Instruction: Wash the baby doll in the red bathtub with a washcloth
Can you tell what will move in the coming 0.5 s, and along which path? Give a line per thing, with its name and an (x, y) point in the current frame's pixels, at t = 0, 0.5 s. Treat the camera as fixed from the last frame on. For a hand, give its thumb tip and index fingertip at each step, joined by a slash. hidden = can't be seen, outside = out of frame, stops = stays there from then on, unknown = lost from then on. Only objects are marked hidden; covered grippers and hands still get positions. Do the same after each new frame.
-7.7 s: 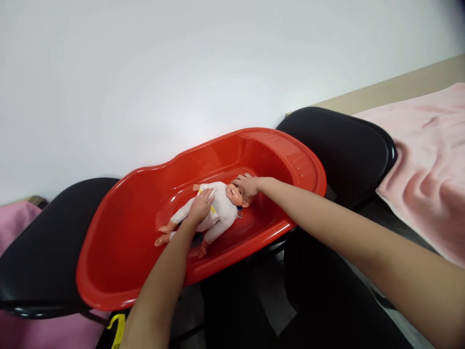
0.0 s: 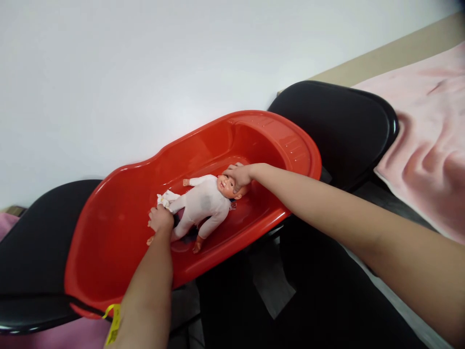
white patterned washcloth: (166, 202) (211, 191)
left hand: (164, 208)/(163, 208) (210, 190)/(209, 181)

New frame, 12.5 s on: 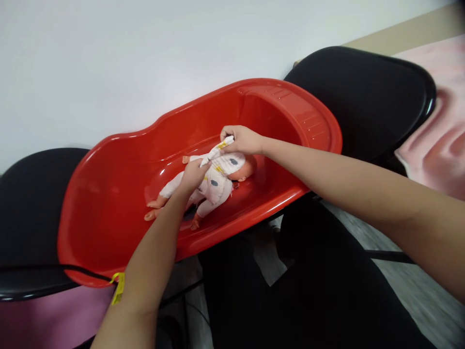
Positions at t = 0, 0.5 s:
white patterned washcloth: (219, 166) (208, 157)

